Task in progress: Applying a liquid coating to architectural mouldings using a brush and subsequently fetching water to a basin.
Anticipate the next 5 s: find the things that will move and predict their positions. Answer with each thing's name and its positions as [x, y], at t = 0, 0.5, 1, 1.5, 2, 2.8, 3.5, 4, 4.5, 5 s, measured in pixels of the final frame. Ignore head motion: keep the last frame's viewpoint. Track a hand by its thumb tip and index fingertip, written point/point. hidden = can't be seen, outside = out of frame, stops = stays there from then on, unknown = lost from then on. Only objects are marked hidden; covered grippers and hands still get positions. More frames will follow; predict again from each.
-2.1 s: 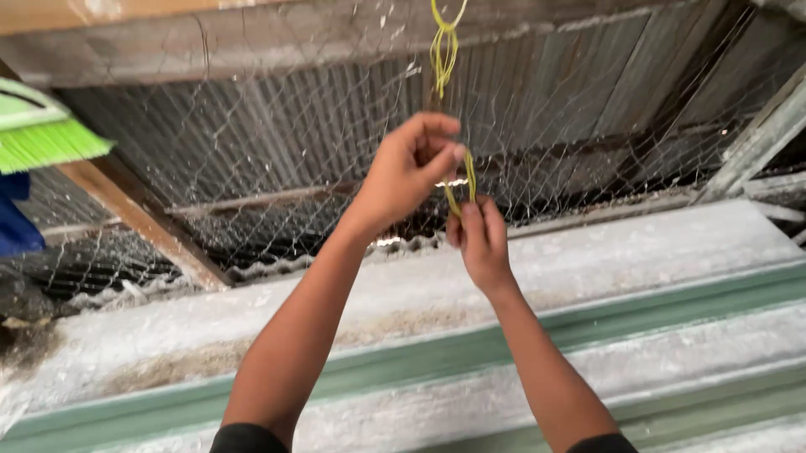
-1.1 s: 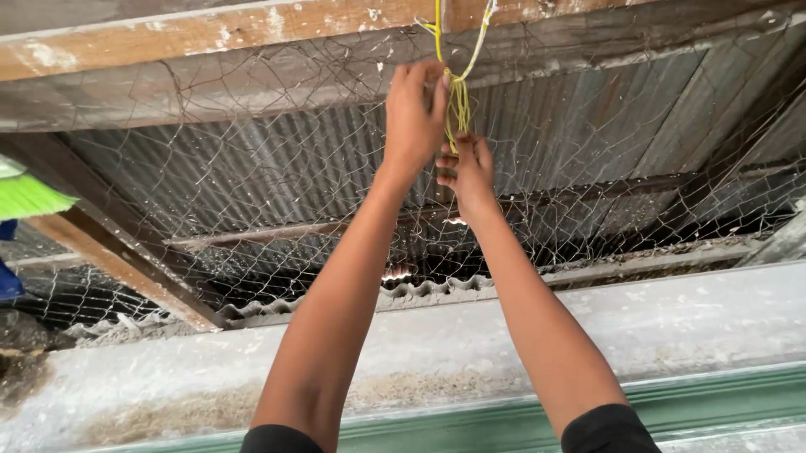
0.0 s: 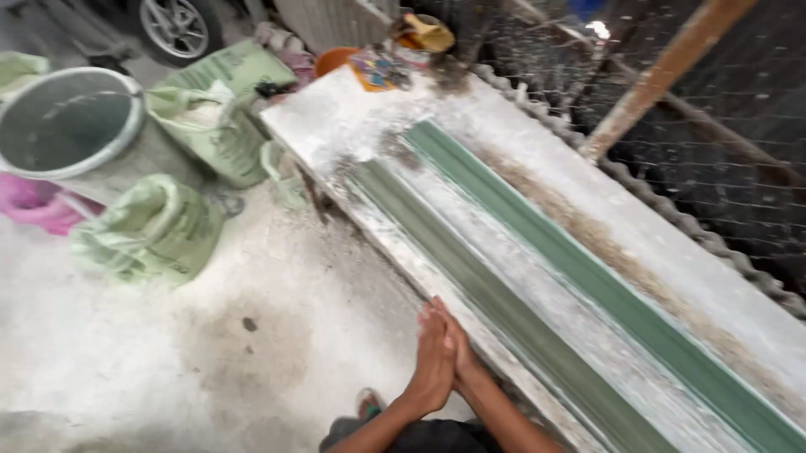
wooden-handled paintbrush: [426, 30] [426, 30] [426, 30] [426, 30] [428, 40] [403, 6] outside outside outside outside
left hand: [451, 349]/[442, 318] [351, 278]/[358, 290] [330, 179]/[336, 159] [366, 109]/[375, 101] [426, 61]/[428, 66] [414, 28]/[414, 31] [420, 1]/outside outside outside [371, 39]/[379, 27]
right hand: [447, 318]/[434, 307] [354, 304]/[350, 309] [408, 184]/[403, 197] [385, 185]/[388, 185] [377, 178]/[378, 175] [375, 179]/[377, 176] [372, 181]/[373, 178] [376, 179]/[379, 177] [377, 184]/[382, 182] [381, 272]/[386, 269]

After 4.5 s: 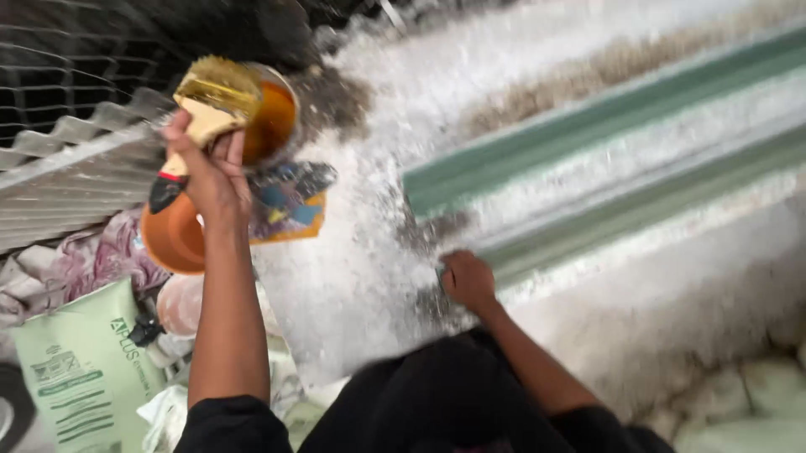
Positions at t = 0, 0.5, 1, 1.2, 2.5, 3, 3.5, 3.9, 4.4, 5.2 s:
wooden-handled paintbrush: [204, 120] [597, 274] outside outside outside outside outside outside outside outside
left hand: [167, 137]/[185, 112] [516, 300]/[528, 289] [768, 280]/[786, 231] outside outside outside outside outside outside outside
right hand: [450, 267]/[445, 258] [563, 305]/[563, 298] [671, 321]/[670, 315] [746, 322]/[745, 317] outside outside outside outside outside [799, 144]/[785, 144]

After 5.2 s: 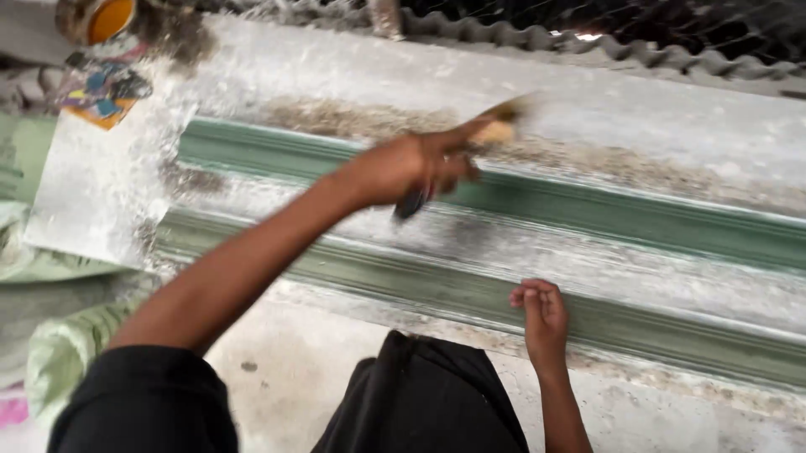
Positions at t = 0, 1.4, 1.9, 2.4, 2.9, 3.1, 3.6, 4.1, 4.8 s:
wooden-handled paintbrush: [485, 136] [249, 251] [141, 231] [300, 270] [497, 307] [590, 324] [785, 360] outside outside
left hand: [466, 160]/[480, 154] [238, 266]/[265, 254] [127, 229]/[152, 229] [295, 269]/[301, 264] [487, 308]/[484, 295] [577, 327]/[572, 313] [770, 363]/[753, 340] outside outside
right hand: [531, 289]/[523, 283] [351, 290]/[387, 291] [342, 295]/[377, 294] [339, 298]/[373, 295] [405, 343]/[415, 330] [511, 393]/[522, 381] [707, 422]/[721, 410] outside outside

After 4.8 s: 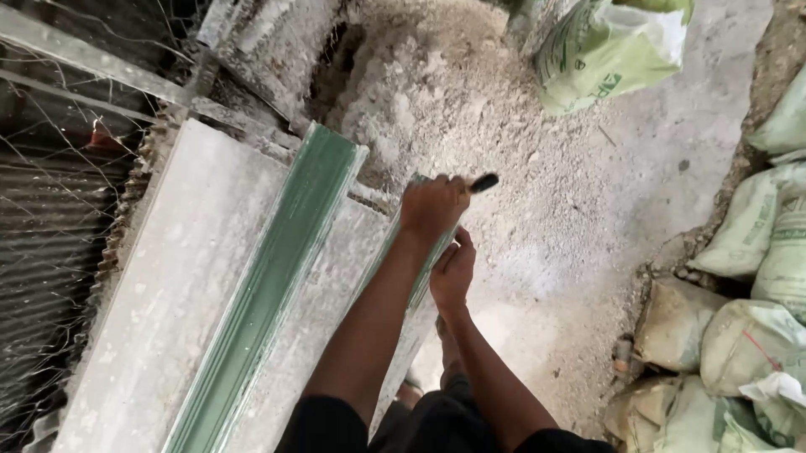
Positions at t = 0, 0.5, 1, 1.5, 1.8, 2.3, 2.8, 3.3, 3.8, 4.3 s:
wooden-handled paintbrush: [469, 189] [410, 214] [329, 398] outside outside outside outside outside outside outside
left hand: [467, 197]/[461, 188] [417, 211]/[411, 193] [337, 404]/[318, 381] outside outside outside outside outside outside outside
right hand: [452, 249]/[460, 233] [455, 245]/[461, 228] [467, 237]/[474, 223] outside outside outside outside outside outside outside

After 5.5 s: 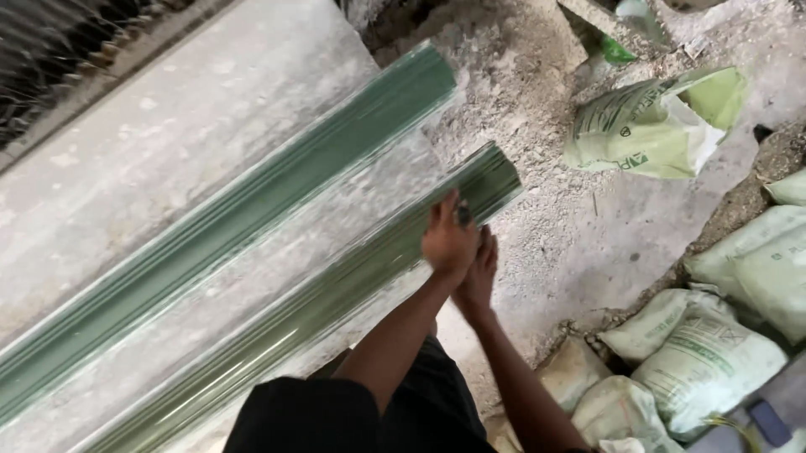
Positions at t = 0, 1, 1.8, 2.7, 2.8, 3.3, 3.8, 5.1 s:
wooden-handled paintbrush: [462, 214] outside outside outside outside outside outside [204, 261]
left hand: [466, 212]/[453, 189] outside outside outside outside outside outside [200, 281]/[198, 262]
right hand: [444, 261]/[471, 229] [239, 425]/[224, 406] outside outside outside outside outside [217, 354]/[223, 335]

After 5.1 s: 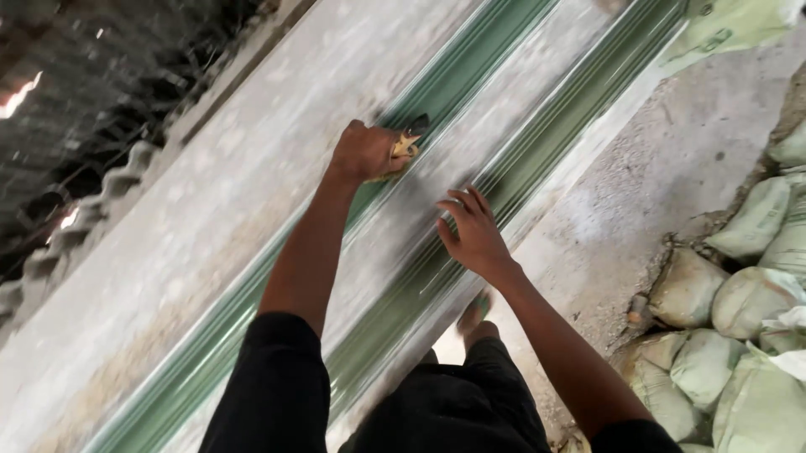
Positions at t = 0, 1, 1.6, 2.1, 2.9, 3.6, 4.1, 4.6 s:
wooden-handled paintbrush: [405, 145] outside outside [309, 208] outside outside outside outside
left hand: [404, 165]/[397, 150] outside outside [321, 206]/[294, 197] outside outside outside outside
right hand: [441, 224]/[441, 205] [515, 58]/[553, 22] [512, 67]/[558, 25] [474, 111]/[495, 73] [323, 319]/[348, 263] outside outside outside

